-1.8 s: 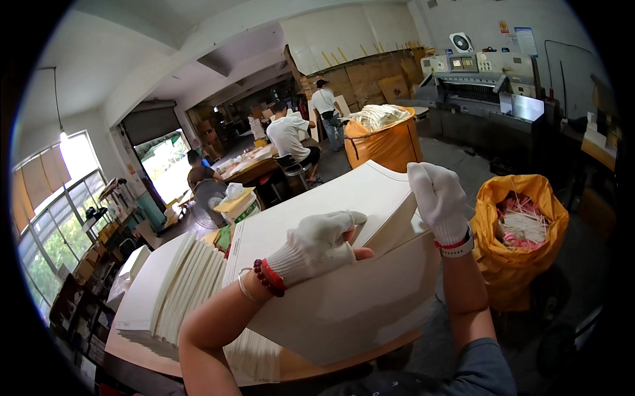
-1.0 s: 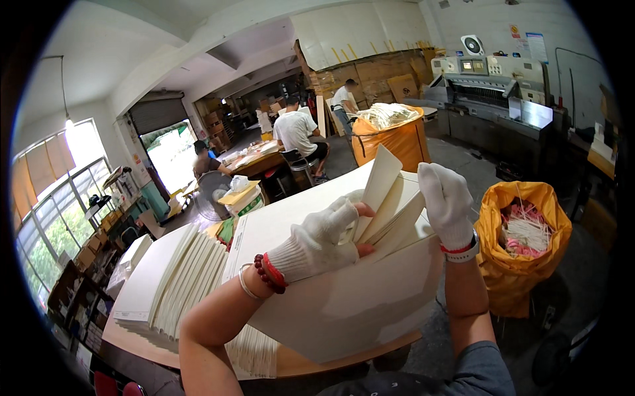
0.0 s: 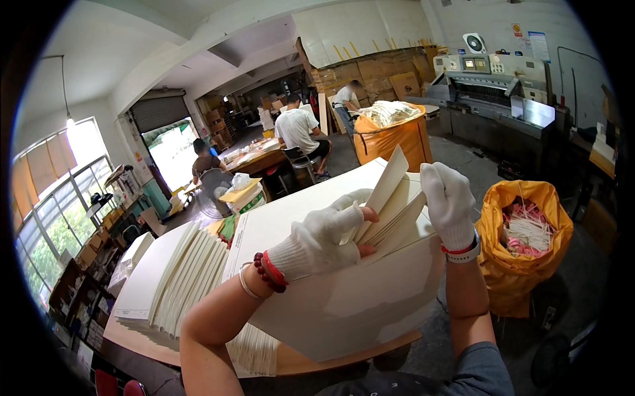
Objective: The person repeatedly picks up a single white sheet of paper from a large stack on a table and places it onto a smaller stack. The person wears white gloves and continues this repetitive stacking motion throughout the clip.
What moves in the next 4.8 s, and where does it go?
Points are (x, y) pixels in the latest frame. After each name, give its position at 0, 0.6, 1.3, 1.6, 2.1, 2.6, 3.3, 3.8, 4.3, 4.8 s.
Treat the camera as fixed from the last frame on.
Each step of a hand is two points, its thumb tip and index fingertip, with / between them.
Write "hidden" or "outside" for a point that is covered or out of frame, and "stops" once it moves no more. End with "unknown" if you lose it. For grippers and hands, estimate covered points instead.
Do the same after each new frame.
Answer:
bundle of white paper sheets: (323, 203) (322, 202) (322, 203) (322, 205) (321, 205) (323, 204) (330, 204) (272, 238) (129, 250) (146, 267)
left hand: (367, 248)/(373, 225) (368, 243)/(364, 228) (366, 250)/(377, 220) (360, 242)/(379, 224) (358, 240)/(373, 222) (367, 256)/(373, 225) (288, 233)/(287, 202) (208, 274)/(220, 265) (116, 295)/(117, 283) (124, 301)/(121, 299)
right hand: (424, 175)/(425, 168) (422, 180)/(422, 175) (422, 177)/(422, 172) (422, 177)/(421, 173) (422, 176)/(423, 172) (423, 179)/(423, 171) (415, 185)/(404, 181) (418, 173)/(407, 180) (423, 168)/(417, 181) (425, 169)/(417, 180)

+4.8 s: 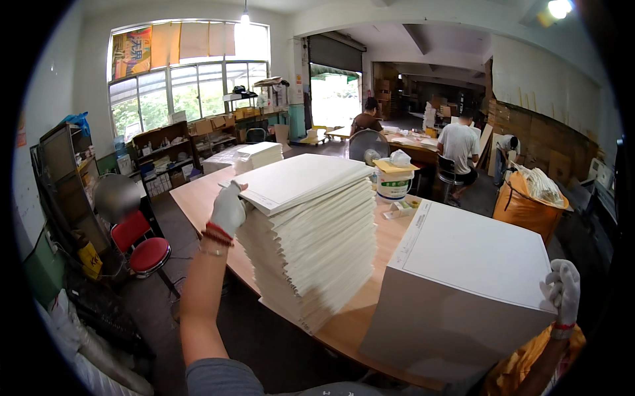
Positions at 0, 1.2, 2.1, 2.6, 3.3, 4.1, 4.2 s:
bundle of white paper sheets: (474, 249) (493, 241) (489, 240) stops
left hand: (245, 188)/(242, 184) (506, 300)/(501, 283) (503, 300)/(527, 278) (506, 292)/(533, 277) (508, 289)/(526, 285) (505, 290)/(518, 287) (505, 291)/(518, 288)
right hand: (568, 262)/(557, 266) (573, 267)/(567, 276) (567, 269)/(570, 266) (570, 268)/(568, 268) (570, 269)/(565, 275) stops

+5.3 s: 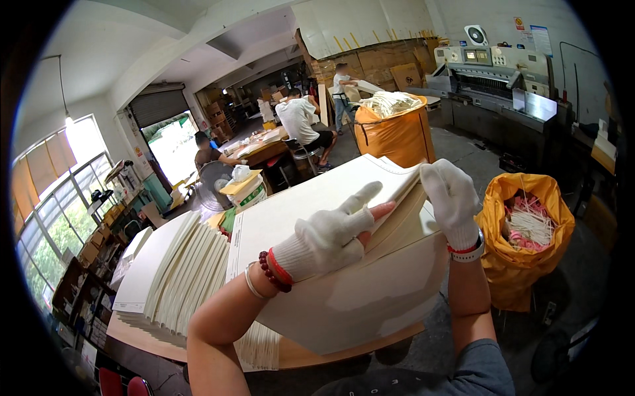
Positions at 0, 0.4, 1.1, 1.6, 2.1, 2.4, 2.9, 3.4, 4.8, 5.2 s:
bundle of white paper sheets: (325, 199) (327, 199) (326, 208) (304, 200) (174, 246) (134, 237) (147, 257) stops
bundle of white paper sheets: hidden hidden hidden hidden (310, 233) (310, 233) (310, 233) (325, 213) (331, 204) (332, 205)
left hand: (363, 241)/(380, 220) (370, 254)/(378, 223) (384, 258)/(401, 215) (225, 247)/(239, 238) (137, 302)/(141, 289) (116, 277)/(115, 268) (114, 295)/(100, 294) (362, 248)/(363, 240) (364, 250)/(374, 211) (367, 254)/(375, 225)
right hand: (427, 171)/(427, 175) (429, 171)/(426, 175) (421, 185)/(414, 190) (422, 178)/(401, 174) (429, 166)/(421, 178) (433, 165)/(425, 177) (438, 170)/(427, 180) (450, 217)/(445, 212) (425, 172)/(426, 180) (426, 171)/(427, 181)

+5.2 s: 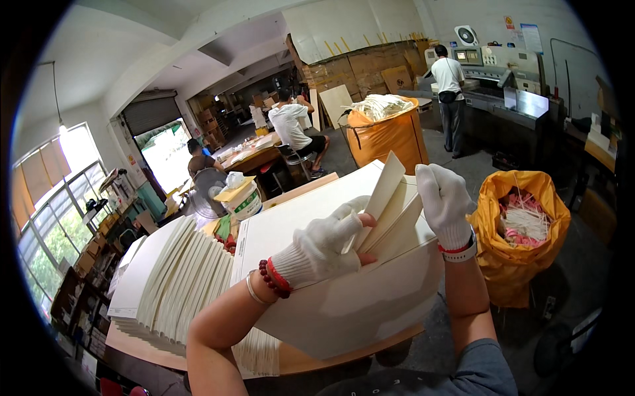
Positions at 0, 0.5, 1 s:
left hand: (365, 256)/(372, 227) (365, 259)/(377, 230) (355, 246)/(374, 231)

